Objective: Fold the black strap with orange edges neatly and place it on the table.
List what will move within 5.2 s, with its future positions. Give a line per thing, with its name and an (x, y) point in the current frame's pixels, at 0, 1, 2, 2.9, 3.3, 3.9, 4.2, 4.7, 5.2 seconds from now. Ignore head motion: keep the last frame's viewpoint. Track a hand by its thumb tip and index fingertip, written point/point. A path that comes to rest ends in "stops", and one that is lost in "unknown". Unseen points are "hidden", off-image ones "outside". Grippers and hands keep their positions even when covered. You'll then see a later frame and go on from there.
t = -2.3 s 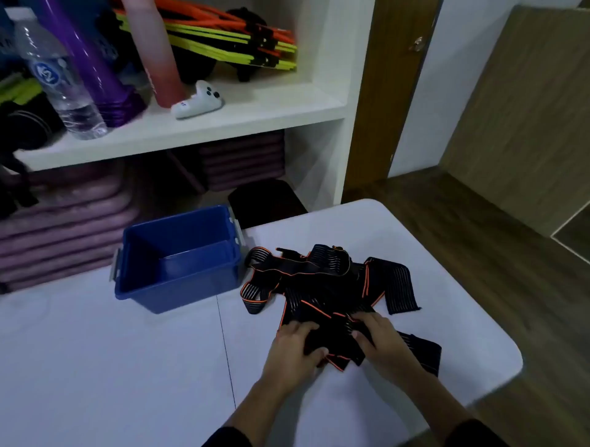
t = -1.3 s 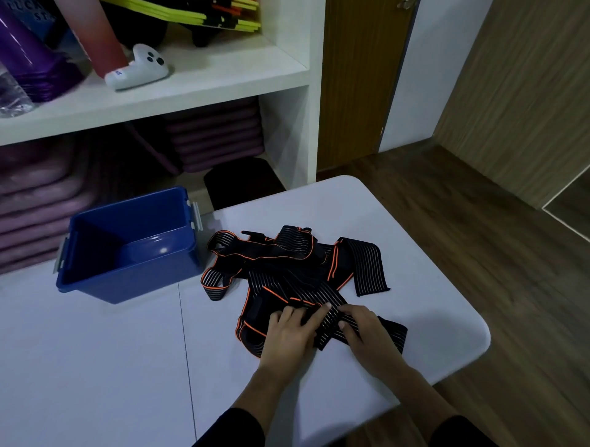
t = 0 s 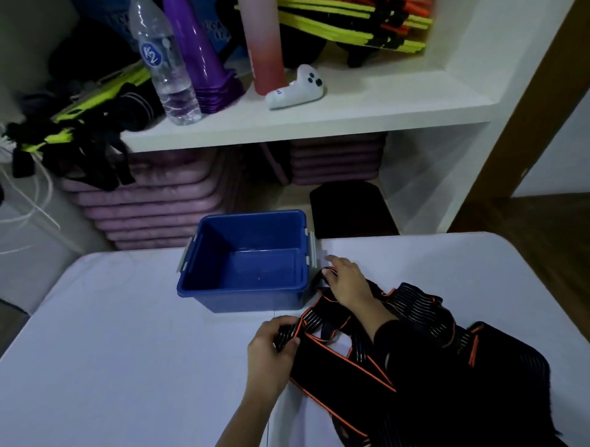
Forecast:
black strap with orange edges: (339, 380) (358, 358) (205, 269) (90, 257) (36, 263) (37, 240) (49, 263) (14, 303) (84, 344)
left hand: (294, 341)/(300, 321) (282, 300)/(284, 261) (132, 192)/(102, 97) outside outside outside outside outside (15, 270)/(28, 268)
right hand: (327, 268)/(329, 255) (376, 249)/(374, 230) (141, 127)/(150, 125) outside outside outside outside/(9, 149) outside (53, 277)/(72, 264)

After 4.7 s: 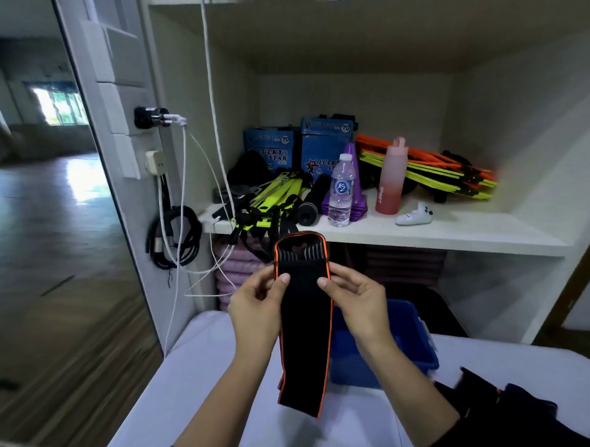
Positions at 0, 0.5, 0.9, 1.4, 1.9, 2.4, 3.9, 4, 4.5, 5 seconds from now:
black strap with orange edges: (304, 327) (277, 378) (277, 373) (278, 383) (276, 383) (274, 380) (271, 392) (271, 392) (272, 393) (270, 388)
left hand: (285, 275)/(284, 265) (265, 308)/(268, 308) (264, 329)/(265, 332) (267, 341)/(261, 330) (263, 373)/(264, 354) (258, 408)/(260, 388) (262, 441)/(262, 436) (262, 441)/(263, 432) outside/(268, 430) (259, 428)/(265, 412)
right hand: (320, 282)/(322, 264) (289, 317)/(295, 310) (285, 334)/(291, 331) (284, 344)/(296, 331) (287, 373)/(297, 354) (286, 409)/(294, 384) (280, 444)/(283, 430) (280, 445)/(277, 434) outside/(277, 436) (283, 431)/(281, 418)

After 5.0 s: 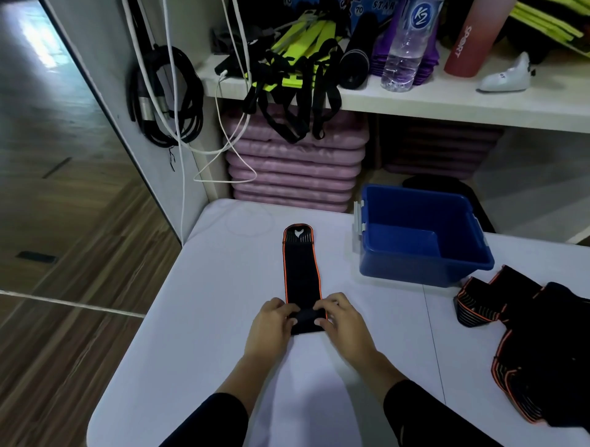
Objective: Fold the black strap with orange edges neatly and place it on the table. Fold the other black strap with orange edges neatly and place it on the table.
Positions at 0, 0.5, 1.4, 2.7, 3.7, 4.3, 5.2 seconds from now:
black strap with orange edges: (301, 280) (302, 279) (298, 275) (260, 260) (224, 252) (235, 253) (235, 253)
black strap with orange edges: (516, 339) (516, 339) (516, 339) (516, 339) (516, 339) (516, 339) (466, 334)
left hand: (292, 315)/(297, 301) (294, 311)/(294, 295) (290, 304)/(290, 281) (250, 265)/(245, 251) (220, 267)/(205, 247) (353, 329)/(360, 319) (487, 326)/(478, 308)
right hand: (317, 318)/(314, 307) (319, 318)/(314, 299) (314, 303)/(309, 277) (266, 264)/(264, 250) (238, 270)/(237, 245) (398, 335)/(398, 320) (535, 414)/(511, 370)

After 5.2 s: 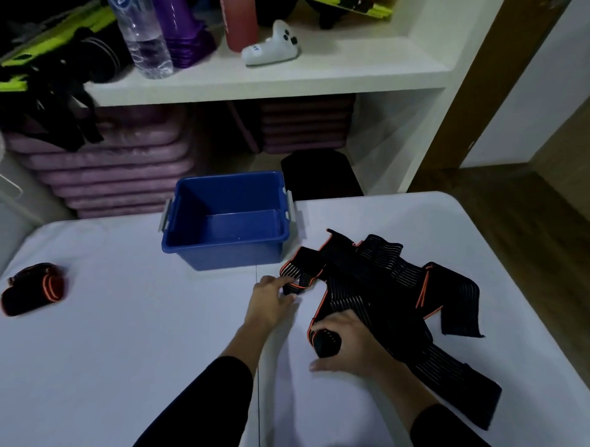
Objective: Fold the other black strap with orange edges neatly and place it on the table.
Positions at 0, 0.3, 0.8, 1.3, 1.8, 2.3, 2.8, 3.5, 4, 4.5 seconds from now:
black strap with orange edges: (336, 295) (335, 295) (339, 294) (367, 256) (351, 219) (340, 213) (344, 207) (343, 203) (334, 191) (323, 189)
left hand: (295, 294)/(292, 277) (291, 290)/(289, 287) (294, 236)/(306, 223) (321, 165)/(350, 171) (380, 144)/(403, 137) (412, 72)/(435, 63) (398, 85)/(405, 20) (372, 44)/(353, 35) (351, 50)/outside outside
right hand: (309, 368)/(311, 329) (321, 341)/(315, 327) (360, 271)/(354, 267) (418, 163)/(407, 160) (404, 96)/(390, 96) (430, 5)/(378, 48) (395, 109)/(399, 36) (392, 58)/(422, 16) (395, 33)/outside outside

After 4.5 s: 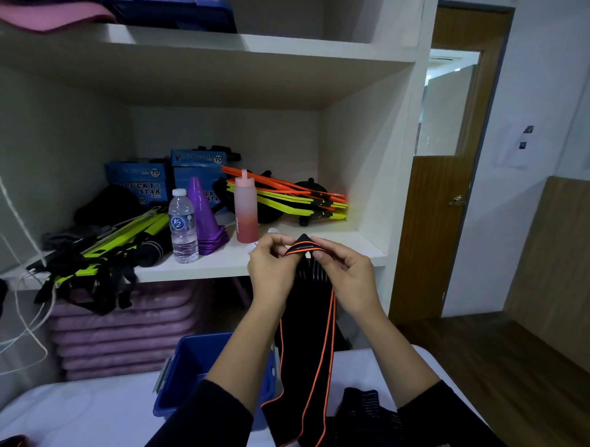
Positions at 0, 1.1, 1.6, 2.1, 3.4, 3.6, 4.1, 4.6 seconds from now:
black strap with orange edges: (304, 346) (285, 353) (157, 346) (80, 419) outside outside outside outside
left hand: (303, 249)/(296, 243) (260, 260)/(259, 250) (156, 260)/(155, 253) (79, 337)/(82, 324) (75, 418)/(81, 414) (81, 428)/(87, 412) outside outside
right hand: (315, 254)/(312, 236) (279, 245)/(278, 236) (186, 288)/(192, 260) (110, 346)/(126, 311) (116, 414)/(113, 389) (125, 415)/(137, 385) outside/(132, 426) outside

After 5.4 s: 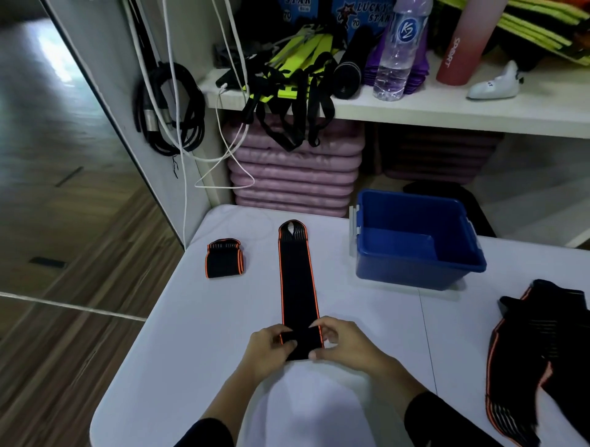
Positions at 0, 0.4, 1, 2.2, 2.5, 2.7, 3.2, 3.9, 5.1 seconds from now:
black strap with orange edges: (299, 291) (298, 300) (297, 293) (295, 288) (294, 285) (293, 283) (289, 278) (289, 287) (260, 289)
left hand: (292, 342)/(296, 333) (292, 341)/(296, 337) (297, 338)/(294, 345) (289, 323)/(290, 318) (283, 316)/(281, 299) (285, 312)/(295, 294) (290, 303)/(288, 287) (288, 299)/(285, 285) (248, 288)/(252, 281)
right hand: (308, 355)/(307, 334) (313, 343)/(304, 335) (311, 331)/(308, 330) (313, 319)/(312, 311) (309, 307)/(311, 294) (308, 305)/(307, 301) (303, 299)/(300, 289) (301, 296)/(295, 284) (266, 291)/(269, 274)

